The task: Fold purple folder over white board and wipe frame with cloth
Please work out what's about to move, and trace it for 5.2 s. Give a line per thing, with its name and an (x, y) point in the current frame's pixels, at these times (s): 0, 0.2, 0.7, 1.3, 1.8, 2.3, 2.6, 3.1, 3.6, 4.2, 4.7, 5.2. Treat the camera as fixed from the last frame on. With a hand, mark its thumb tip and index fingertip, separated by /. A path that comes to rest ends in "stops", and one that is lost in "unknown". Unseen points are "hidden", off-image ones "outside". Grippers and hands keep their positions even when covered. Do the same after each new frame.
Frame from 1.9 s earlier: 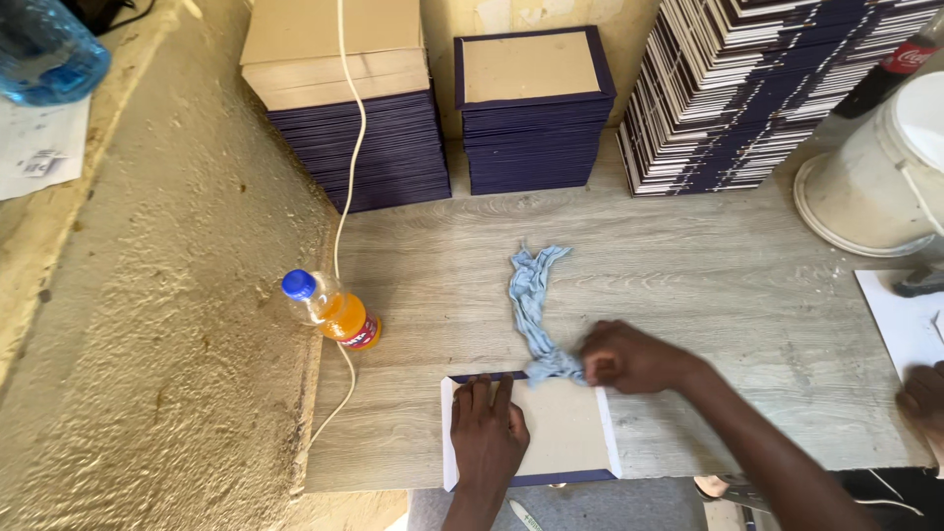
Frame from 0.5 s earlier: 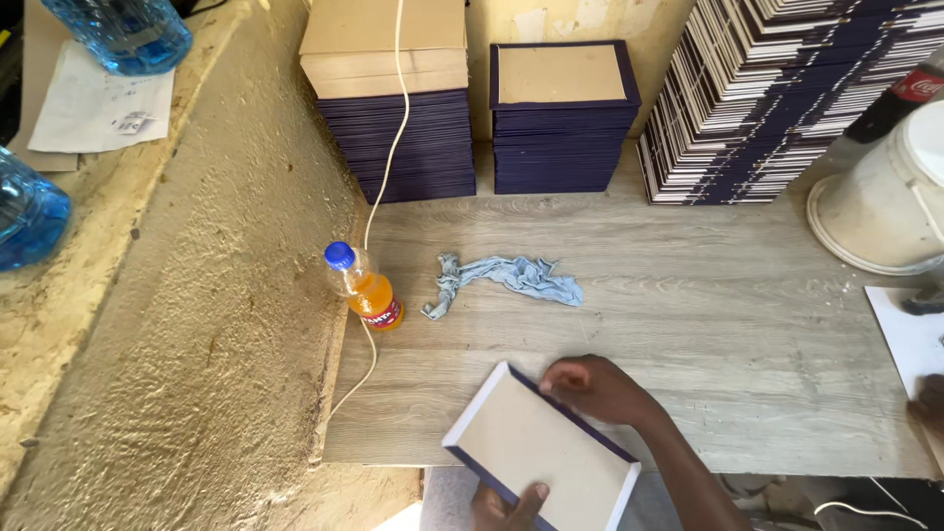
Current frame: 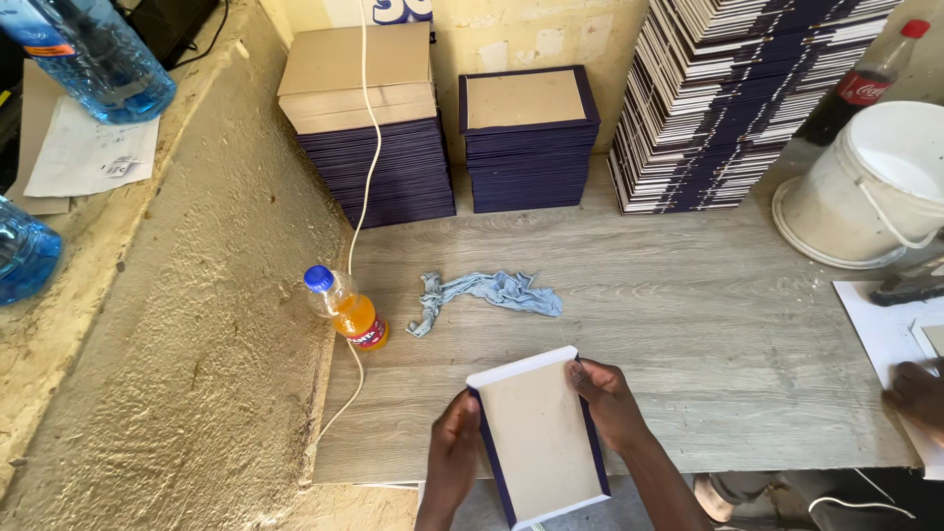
light blue cloth: (487, 292) (487, 292) (487, 292) (487, 292) (487, 292) (487, 292) (487, 292) (487, 292) (487, 292) (515, 331) (491, 327) (453, 302)
left hand: (481, 409)/(492, 400) (476, 398)/(476, 428) (475, 413)/(484, 416) (473, 399)/(482, 404) (479, 399)/(484, 398) (487, 404)/(490, 401) (492, 402)/(499, 401) (487, 356)/(490, 353) (503, 402)/(505, 359) (508, 404)/(507, 376) (504, 403)/(508, 387) (520, 409)/(520, 402)
right hand: (572, 375)/(551, 382) (574, 378)/(551, 372) (561, 383)/(563, 372) (576, 381)/(564, 379) (578, 378)/(574, 374) (596, 376)/(590, 372) (597, 379)/(589, 377) (557, 360)/(556, 348) (545, 412)/(554, 405) (589, 381)/(585, 392) (552, 384)/(553, 392) (485, 343)/(475, 331)

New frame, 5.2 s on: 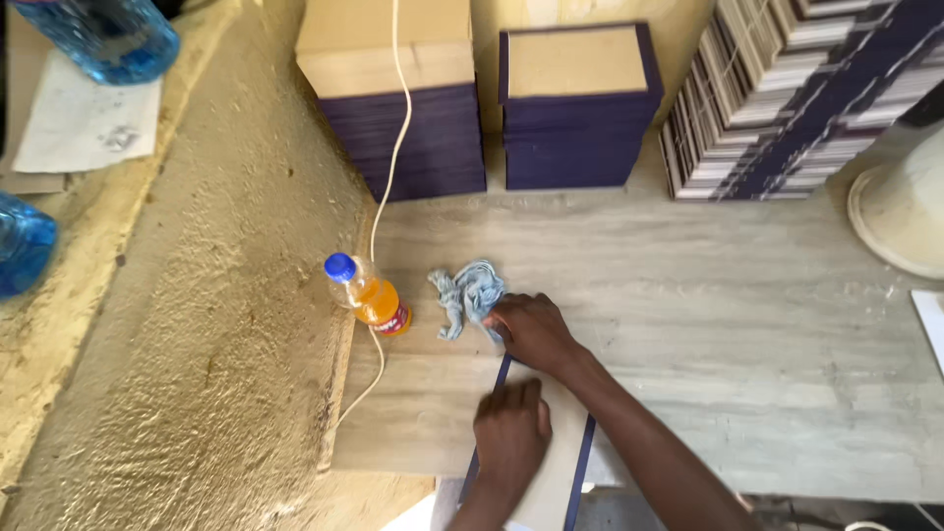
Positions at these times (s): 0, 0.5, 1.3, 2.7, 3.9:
purple-covered cardboard board: (543, 450) (541, 465) (563, 454) (582, 446) (546, 435)
light blue cloth: (472, 294) (473, 239) stops
left hand: (539, 412)/(539, 405) (524, 498)/(502, 470) (494, 428)/(493, 412) (520, 406)/(531, 388) (501, 380)/(506, 368)
right hand: (504, 339)/(494, 325) (564, 440)/(572, 417) (596, 393)/(592, 376) (641, 384)/(636, 390) (556, 379)/(565, 371)

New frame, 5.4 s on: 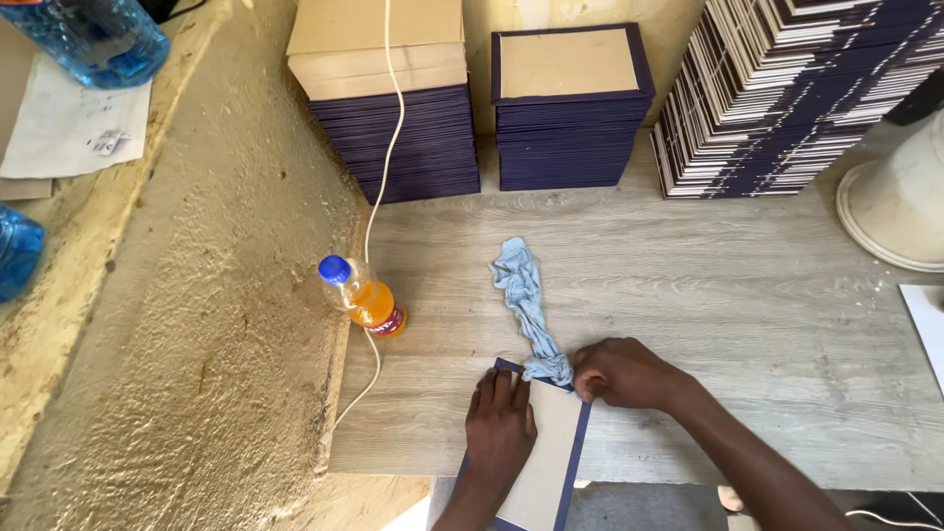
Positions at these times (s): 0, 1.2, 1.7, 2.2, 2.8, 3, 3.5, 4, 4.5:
purple-covered cardboard board: (534, 447) (528, 447) (518, 445) (480, 416) (585, 334) (589, 333) (598, 333) (602, 371) (577, 415)
light blue cloth: (527, 307) (506, 293) (557, 329) (560, 336) (607, 320) stops
left hand: (523, 408)/(525, 381) (513, 403)/(511, 384) (437, 454)/(429, 495) (438, 468)/(441, 461) (552, 402)/(555, 400) (554, 393)/(557, 386) (551, 403)/(556, 413) (557, 433)/(560, 431) (536, 404)/(545, 419)
right hand: (596, 394)/(589, 408) (545, 375)/(535, 387) (601, 404)/(614, 413) (606, 391)/(618, 397) (626, 402)/(619, 416) (625, 413)/(604, 401) (624, 410)/(608, 398) (657, 402)/(638, 394) (635, 415)/(643, 442)

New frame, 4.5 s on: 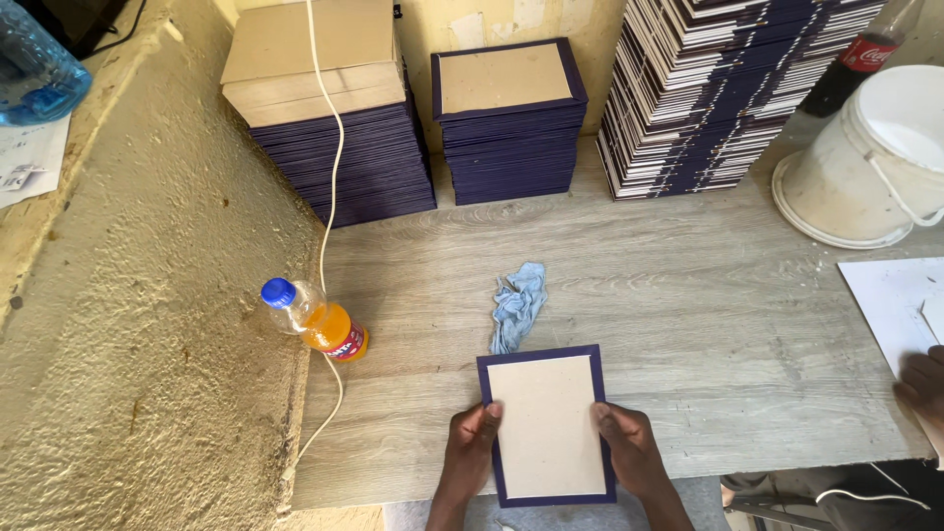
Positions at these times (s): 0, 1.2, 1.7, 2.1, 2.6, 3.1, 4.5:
purple-covered cardboard board: (547, 425) (544, 469) (513, 386) (507, 350) (528, 351) (523, 380) (533, 366)
left hand: (504, 418)/(515, 432) (506, 408)/(505, 438) (429, 405)/(439, 391) (442, 405)/(446, 380) (470, 408)/(478, 388) (432, 405)/(456, 388) (531, 437)/(521, 436)
right hand: (604, 418)/(616, 445) (599, 399)/(587, 426) (582, 432)/(568, 413) (595, 416)/(578, 392) (615, 405)/(599, 384) (617, 410)/(607, 400) (591, 415)/(573, 405)

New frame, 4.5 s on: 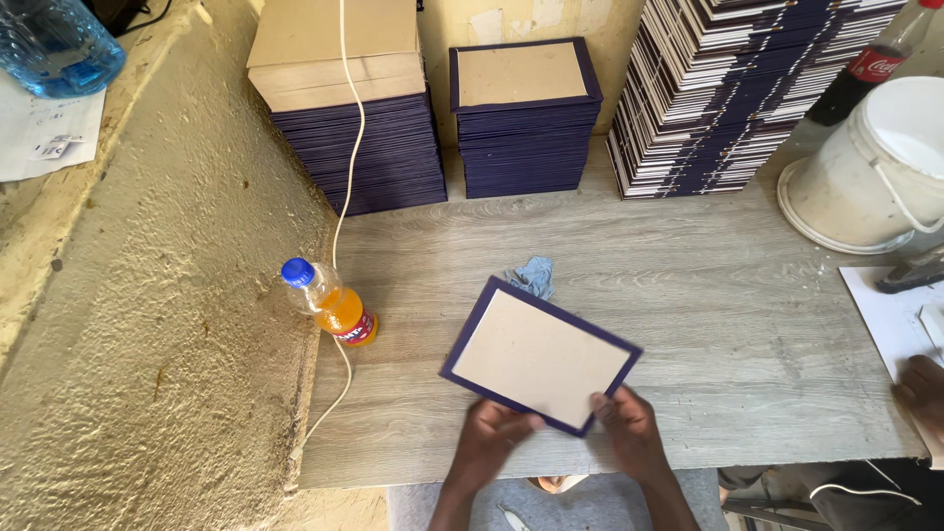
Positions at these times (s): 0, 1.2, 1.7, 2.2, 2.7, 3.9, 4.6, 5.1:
purple-covered cardboard board: (541, 355) (528, 257) (535, 293) (535, 313) (536, 322) (522, 241) (566, 275) (567, 278)
left hand: (539, 424)/(527, 423) (477, 283)/(488, 287) (482, 287)/(496, 293) (471, 284)/(487, 291) (471, 286)/(478, 291) (504, 301)/(506, 291) (532, 321)/(529, 325) (531, 323)/(529, 323)
right hand: (597, 406)/(579, 396) (590, 273)/(577, 269) (587, 272)/(573, 276) (595, 273)/(582, 280) (594, 274)/(585, 285) (564, 292)/(553, 290) (611, 267)/(598, 266) (620, 269)/(604, 270)

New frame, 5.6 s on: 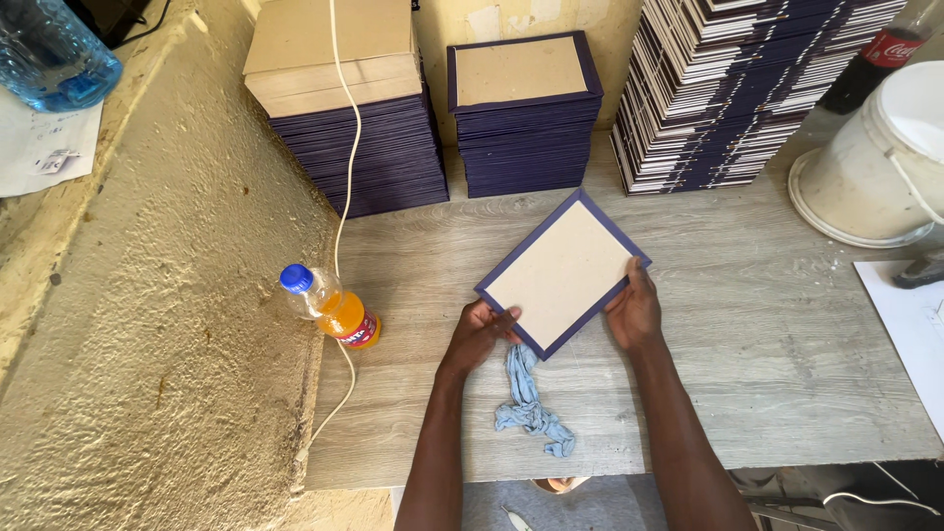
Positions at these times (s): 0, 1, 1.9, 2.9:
purple-covered cardboard board: (562, 274) (581, 234) (565, 261) (568, 261)
light blue cloth: (528, 398) (439, 275) stops
left hand: (525, 316)/(525, 309) (510, 303)/(505, 290) (523, 309)/(522, 291) (524, 313)/(520, 287)
right hand: (640, 259)/(619, 253) (603, 274)/(596, 258) (610, 263)/(593, 258) (609, 263)/(593, 264)

